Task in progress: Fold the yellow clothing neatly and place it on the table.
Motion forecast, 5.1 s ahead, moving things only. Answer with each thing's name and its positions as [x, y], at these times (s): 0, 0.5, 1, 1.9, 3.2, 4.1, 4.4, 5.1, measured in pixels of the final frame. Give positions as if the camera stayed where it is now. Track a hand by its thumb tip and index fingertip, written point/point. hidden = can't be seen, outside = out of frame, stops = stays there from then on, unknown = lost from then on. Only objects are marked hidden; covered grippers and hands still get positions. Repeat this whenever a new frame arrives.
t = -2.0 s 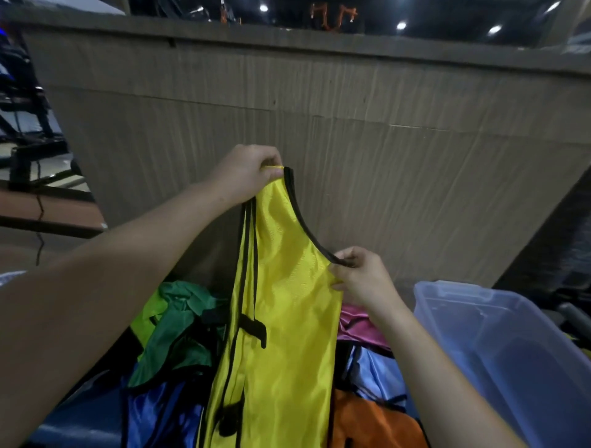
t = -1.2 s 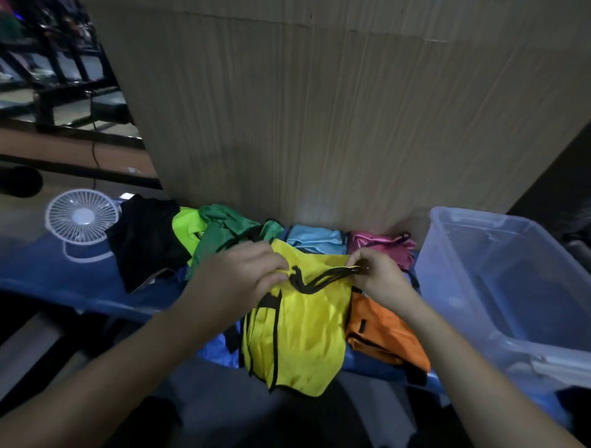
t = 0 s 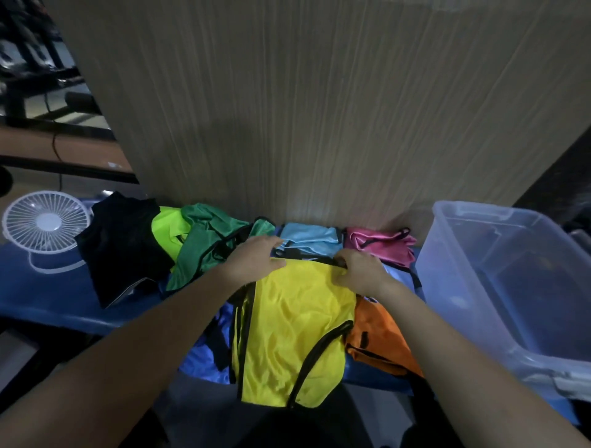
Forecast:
yellow sports vest with black trim: [291, 331] [291, 331] [293, 327] [291, 290] [287, 303] [284, 264] [288, 266] [280, 303]
left hand: [285, 261]/[282, 239] [273, 285]/[273, 260] [272, 278]/[268, 267] [260, 232]/[262, 221] [247, 240]/[244, 231] [251, 202]/[252, 193] [259, 203]/[262, 195] [222, 315]/[233, 307]
right hand: [332, 278]/[334, 259] [333, 281]/[332, 270] [339, 284]/[336, 282] [340, 243]/[333, 237] [348, 244]/[350, 243] [349, 209]/[349, 208] [342, 213]/[342, 208] [335, 332]/[320, 322]

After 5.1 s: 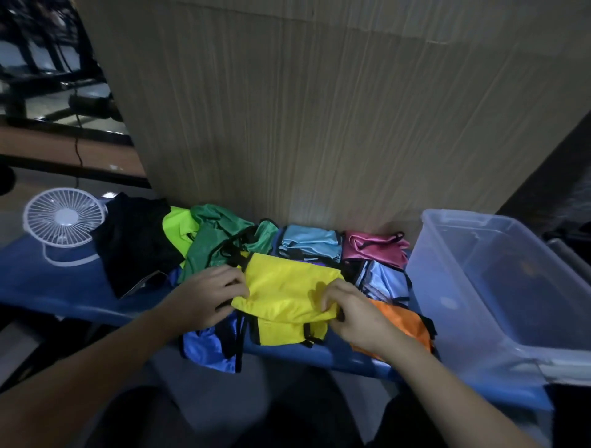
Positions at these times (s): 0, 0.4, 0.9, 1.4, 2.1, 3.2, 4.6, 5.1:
yellow sports vest with black trim: [286, 296] [284, 299] [286, 304] [285, 302] [270, 304] [287, 290] [278, 325] [282, 299]
left hand: [232, 306]/[243, 299] [250, 301]/[246, 302] [264, 274]/[263, 256] [276, 285]/[284, 248] [271, 277]/[276, 254] [270, 258]/[274, 249] [258, 310]/[255, 296] [261, 279]/[251, 275]
right hand: [337, 323]/[323, 313] [311, 314]/[312, 309] [319, 285]/[321, 266] [310, 279]/[310, 269] [313, 289]/[312, 278] [312, 261]/[312, 259] [301, 326]/[305, 296] [306, 298]/[317, 277]

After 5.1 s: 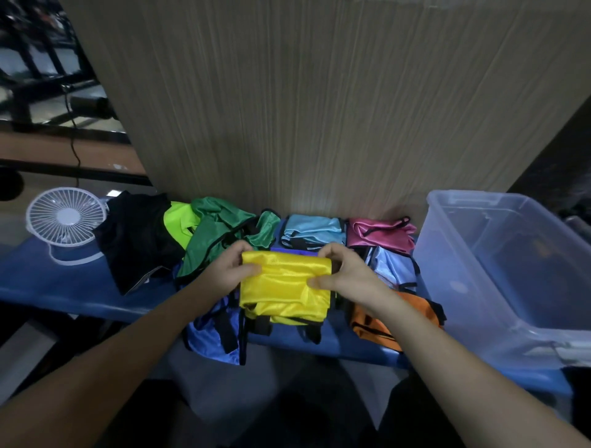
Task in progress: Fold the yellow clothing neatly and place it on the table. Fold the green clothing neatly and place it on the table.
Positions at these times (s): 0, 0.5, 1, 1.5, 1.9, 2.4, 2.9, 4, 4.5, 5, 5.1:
yellow sports vest with black trim: [284, 288] [302, 254] [293, 253] [306, 256] stops
green sports vest with black trim: [224, 229] [224, 229] [224, 229] [224, 229] [224, 229] [218, 234] [213, 232] [164, 282] [136, 304] outside outside
left hand: [263, 269]/[252, 266] [288, 234]/[286, 221] [277, 252]/[281, 245] [193, 308]/[199, 300] [204, 318]/[200, 295] [188, 270]/[186, 256] [186, 231]/[187, 235] [103, 298]/[136, 254] unknown
right hand: [308, 287]/[319, 265] [321, 252]/[330, 232] [304, 252]/[306, 238] [250, 334]/[233, 310] [248, 338]/[219, 301] [229, 280]/[230, 258] [235, 273]/[237, 263] [204, 344]/[227, 287] [208, 398]/[220, 353] [337, 399]/[321, 399] [334, 408]/[320, 412]

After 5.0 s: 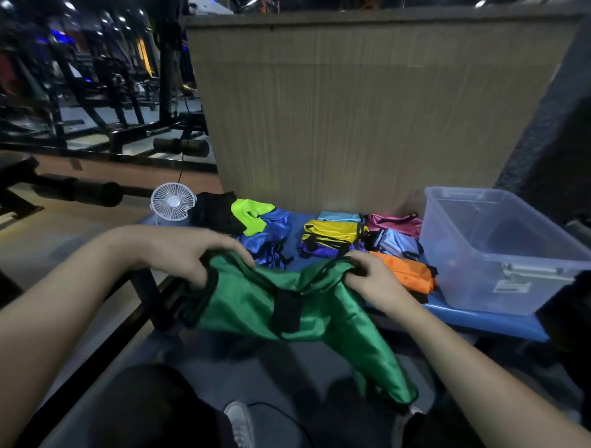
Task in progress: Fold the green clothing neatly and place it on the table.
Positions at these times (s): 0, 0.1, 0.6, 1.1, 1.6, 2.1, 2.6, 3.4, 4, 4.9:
green sports vest with black trim: [300, 305] [312, 314] [335, 340] [315, 338] [311, 308] [323, 328] [325, 326] [305, 333] [295, 318] [284, 312]
left hand: [219, 291]/[256, 269] [221, 300]/[260, 281] [330, 308]/[321, 270] [299, 285]/[307, 282] [269, 269]/[284, 270] [302, 303]/[317, 278] [318, 288]/[323, 278] [315, 290]/[308, 282] [300, 264]/[303, 263] [244, 216]/[247, 215]
right hand: [347, 279]/[337, 273] [345, 281]/[336, 276] [321, 293]/[323, 278] [332, 324]/[335, 305] [359, 292]/[366, 292] [325, 277]/[324, 273] [319, 289]/[320, 270] [312, 292]/[314, 285] [308, 315]/[311, 312] [323, 339]/[335, 335]

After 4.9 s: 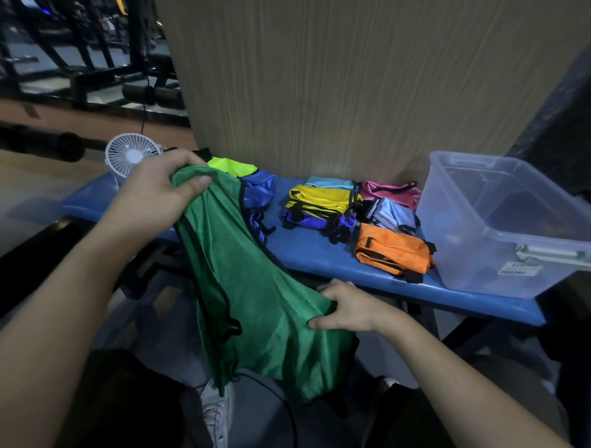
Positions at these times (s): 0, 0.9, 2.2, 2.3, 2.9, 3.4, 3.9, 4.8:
green sports vest with black trim: [259, 296] [282, 289] [303, 311] [300, 314] [294, 310] [300, 307] [299, 305] [303, 311]
left hand: [207, 176]/[211, 174] [213, 194]/[214, 195] [270, 259]/[285, 257] [278, 267]/[294, 260] [291, 269]/[298, 250] [295, 252]/[299, 248] [289, 257]/[292, 254] [288, 254]/[296, 249]
right hand: [305, 325]/[319, 319] [383, 296]/[384, 272] [339, 273]/[336, 263] [327, 276]/[324, 268] [314, 294]/[301, 266] [298, 269]/[302, 268] [303, 264]/[308, 262] [314, 255]/[315, 250]

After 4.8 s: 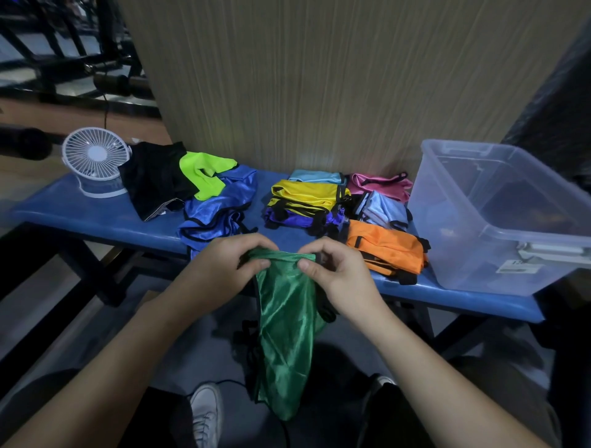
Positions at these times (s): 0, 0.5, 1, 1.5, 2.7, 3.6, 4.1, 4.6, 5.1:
green sports vest with black trim: [284, 328] [286, 335] [260, 313] [265, 311] [286, 324] [296, 143] [305, 138] [304, 176] [295, 225]
left hand: [267, 263]/[276, 256] [285, 263]/[283, 264] [246, 228]/[251, 228] [225, 206]/[225, 208] outside/[215, 10] outside [292, 1]/[295, 6] [286, 51]/[289, 53] [275, 124]/[279, 125]
right hand: [297, 263]/[296, 257] [284, 282]/[296, 259] [285, 317]/[298, 296] [304, 300]/[310, 302] [370, 227]/[382, 234] [345, 92]/[352, 99] [344, 92]/[347, 95] [339, 132]/[341, 129] [348, 180]/[344, 172]

